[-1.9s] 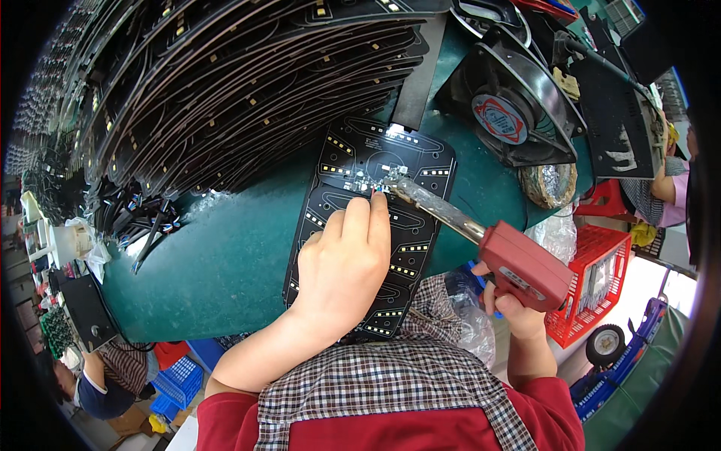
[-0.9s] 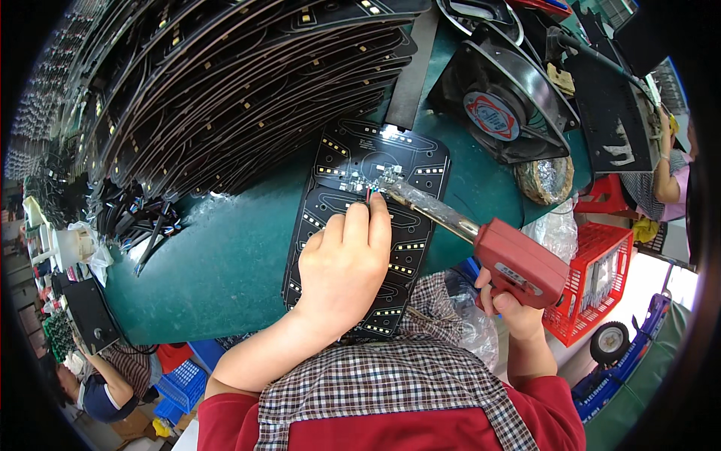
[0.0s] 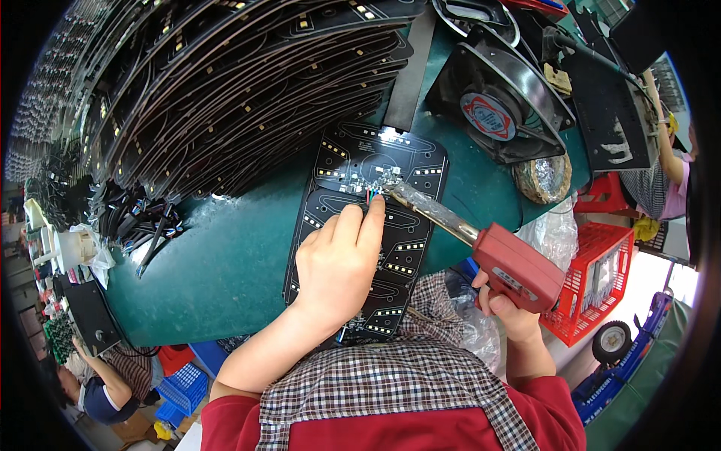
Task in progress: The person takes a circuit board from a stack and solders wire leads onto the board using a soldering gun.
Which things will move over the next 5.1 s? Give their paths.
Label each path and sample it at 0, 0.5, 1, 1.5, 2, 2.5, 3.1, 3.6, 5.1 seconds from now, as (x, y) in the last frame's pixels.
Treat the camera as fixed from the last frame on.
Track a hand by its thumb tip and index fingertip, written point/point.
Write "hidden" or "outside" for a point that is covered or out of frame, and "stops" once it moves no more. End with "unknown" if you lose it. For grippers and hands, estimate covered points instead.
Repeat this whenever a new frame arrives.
red soldering gun: (513, 265) (510, 265) (528, 262) (508, 251) (499, 251) (579, 308) (593, 304) (603, 273) (574, 298)
black LED circuit board: (375, 223) (375, 223) (375, 223) (375, 223) (375, 223) (375, 215) (327, 379) (210, 377) hidden
black sleeved wire lead: (367, 203) (369, 203) (369, 202) (365, 197) (369, 190) (337, 256) (277, 377) hidden hidden
left hand: (366, 234)/(375, 198) (367, 234)/(374, 200) (368, 234)/(375, 198) (371, 222)/(370, 196) (372, 218)/(371, 191) (389, 237)/(363, 178) (299, 425)/(271, 375) (209, 390)/(202, 380) (193, 205)/(187, 193)
right hand: (486, 306)/(485, 253) (480, 308)/(481, 257) (505, 305)/(497, 241) (485, 294)/(480, 250) (468, 294)/(475, 234) (543, 302)/(562, 278) (581, 302)/(595, 288) (595, 265)/(610, 236) (547, 306)/(570, 278)

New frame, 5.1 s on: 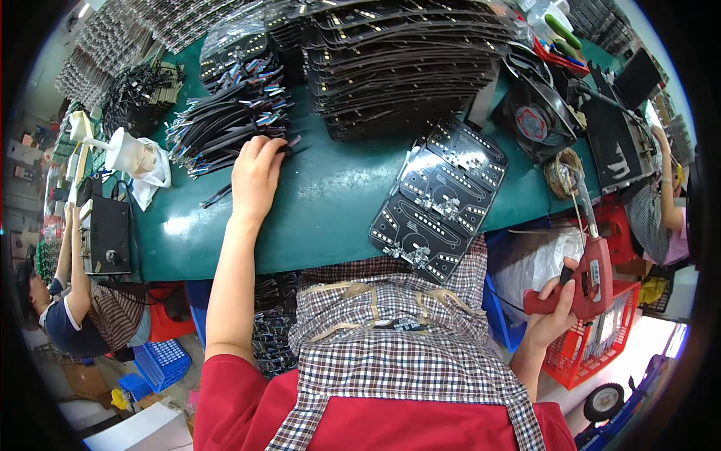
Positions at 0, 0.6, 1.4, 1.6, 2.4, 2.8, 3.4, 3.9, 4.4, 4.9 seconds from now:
red soldering gun: (591, 276) (547, 313) (506, 317) (506, 316) (504, 314) (510, 313) (527, 313) (536, 323) (552, 300) (559, 310)
black sleeved wire lead: (270, 147) (384, 281) (327, 313) (327, 315) (328, 318) (327, 328) hidden hidden hidden hidden
left hand: (279, 155)/(281, 141) (381, 287)/(397, 270) (381, 287)/(396, 259) (381, 289)/(395, 258) (383, 290)/(397, 258) (383, 290)/(395, 259) (395, 278)/(410, 262) (404, 280)/(421, 269) (389, 283)/(402, 272) (381, 278)/(392, 266)
right hand: (571, 281)/(587, 262) (522, 337)/(524, 297) (477, 350)/(480, 309) (477, 348)/(481, 304) (475, 340)/(478, 321) (483, 343)/(489, 295) (499, 343)/(500, 300) (512, 346)/(514, 305) (533, 322)/(538, 282) (539, 330)/(544, 290)

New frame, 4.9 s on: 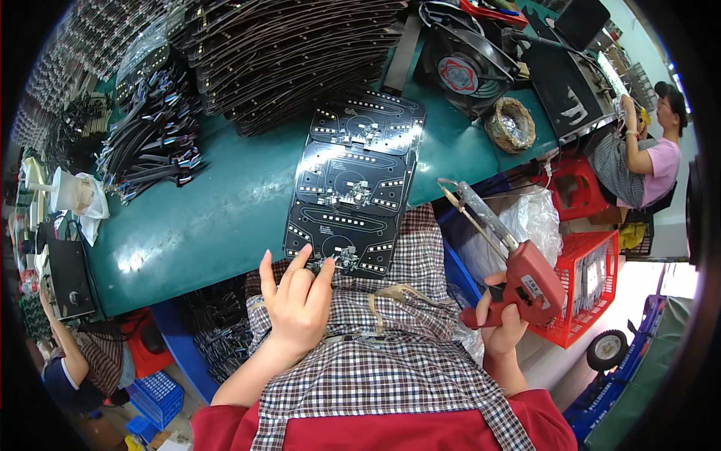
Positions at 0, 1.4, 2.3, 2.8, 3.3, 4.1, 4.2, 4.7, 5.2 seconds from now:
red soldering gun: (533, 282) (505, 296) (511, 280) (555, 254) (556, 290) (528, 300) (503, 302) (476, 313) (462, 303)
black LED circuit board: (356, 186) (362, 173) (359, 173) (381, 166) (358, 172) stops
dark flat metal bar: (402, 56) (402, 56) (402, 56) (402, 56) (405, 51) (408, 82) stops
black sleeved wire lead: hidden hidden hidden hidden hidden (291, 254) (291, 254) (303, 256) (311, 239)
left hand: (318, 277)/(326, 262) (310, 242)/(318, 228) (303, 262)/(313, 242) (387, 169)/(380, 138) (400, 88)/(392, 68) (283, 245)/(269, 215) (287, 258)/(273, 226) (304, 265)/(313, 243) (306, 260)/(313, 242)
right hand: (513, 309)/(512, 261) (478, 337)/(474, 281) (485, 311)/(478, 265) (532, 274)/(537, 238) (538, 305)/(543, 276) (505, 328)/(502, 282) (475, 342)/(473, 283) (444, 351)/(446, 297) (434, 341)/(431, 290)

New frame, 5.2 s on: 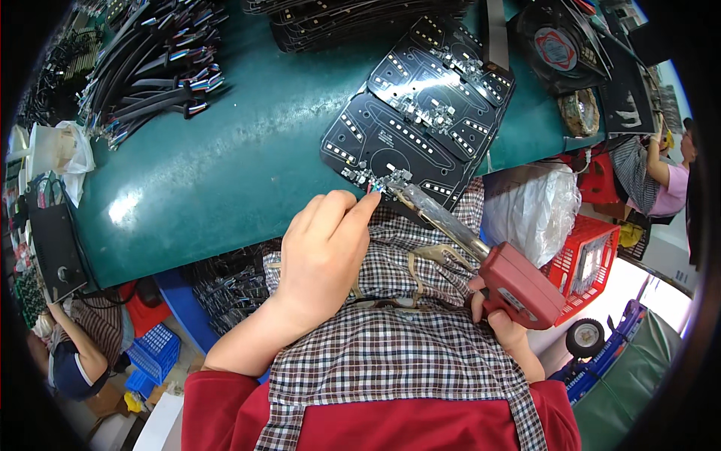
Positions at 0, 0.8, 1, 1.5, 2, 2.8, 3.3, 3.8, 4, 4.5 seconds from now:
red soldering gun: (519, 283) (510, 288) (519, 288) (508, 293) (516, 298) (503, 293) (543, 270) (547, 254) (549, 251) (546, 245)
black sleeved wire lead: (371, 194) (370, 193) (372, 193) (367, 202) (366, 207) (377, 203) (378, 195) (336, 252) stops
black sleeved wire lead: hidden hidden hidden hidden hidden hidden hidden (147, 99) (210, 117) (379, 161)
left hand: (358, 219)/(371, 198) (355, 223)/(368, 201) (354, 225)/(368, 199) (361, 235)/(373, 197) (357, 227)/(374, 200) (373, 234)/(383, 200) (381, 236)/(393, 197) (152, 99)/(147, 94) (228, 87)/(231, 69) (383, 185)/(400, 139)
right hand: (492, 321)/(484, 261) (463, 313)/(470, 283) (464, 309)/(473, 282) (461, 319)/(471, 285) (473, 326)/(477, 286) (459, 315)/(472, 275) (518, 306)/(501, 256) (523, 285)/(510, 237) (526, 288)/(513, 233) (531, 278)/(509, 228)

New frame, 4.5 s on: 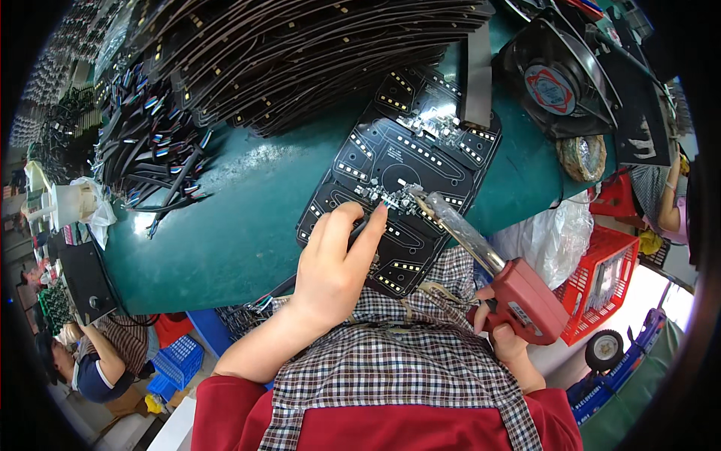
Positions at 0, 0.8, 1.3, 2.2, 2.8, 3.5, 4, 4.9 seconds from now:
red soldering gun: (526, 299) (516, 290) (521, 294) (518, 296) (499, 307) (505, 299) (517, 302) (506, 303)
black sleeved wire lead: (360, 228) (365, 228) (367, 225) (366, 228) (370, 225) (367, 227) (371, 223) (378, 223)
right hand: (501, 334)/(494, 277) (482, 322)/(484, 278) (483, 326)/(483, 286) (478, 324)/(481, 286) (459, 317)/(476, 284) (460, 325)/(467, 296) (466, 324)/(477, 295) (461, 328)/(471, 296)

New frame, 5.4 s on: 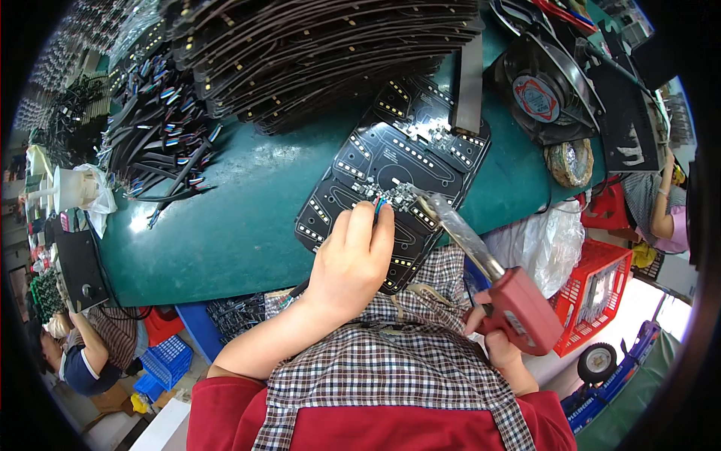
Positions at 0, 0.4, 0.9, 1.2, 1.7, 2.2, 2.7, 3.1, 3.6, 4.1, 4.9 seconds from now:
red soldering gun: (523, 308) (540, 288) (543, 291) (547, 281) (553, 254) (543, 240) (534, 245) (544, 243) (526, 261) (541, 241) (543, 246)
black sleeved wire lead: (375, 218) (347, 263) (347, 263) (347, 263) hidden hidden hidden hidden hidden hidden hidden
black sleeved wire lead: hidden (169, 202) (196, 157) (232, 217) (309, 229) (319, 214) (318, 214) (319, 214) (321, 220) (321, 221) (322, 227)
left hand: (376, 239)/(384, 208) (220, 175)/(207, 157) (199, 153)/(198, 147) (326, 167)/(326, 164) (400, 183)/(418, 159) (412, 178)/(419, 154) stops
right hand: (469, 340)/(472, 304) (516, 316)/(520, 270) (519, 318)/(524, 271) (520, 311)/(528, 259) (530, 288)/(518, 239) (524, 270)/(514, 223) (501, 278)/(504, 236) (523, 272)/(510, 228) (491, 282)/(509, 231) (515, 277)/(508, 226) (518, 278)/(513, 225)

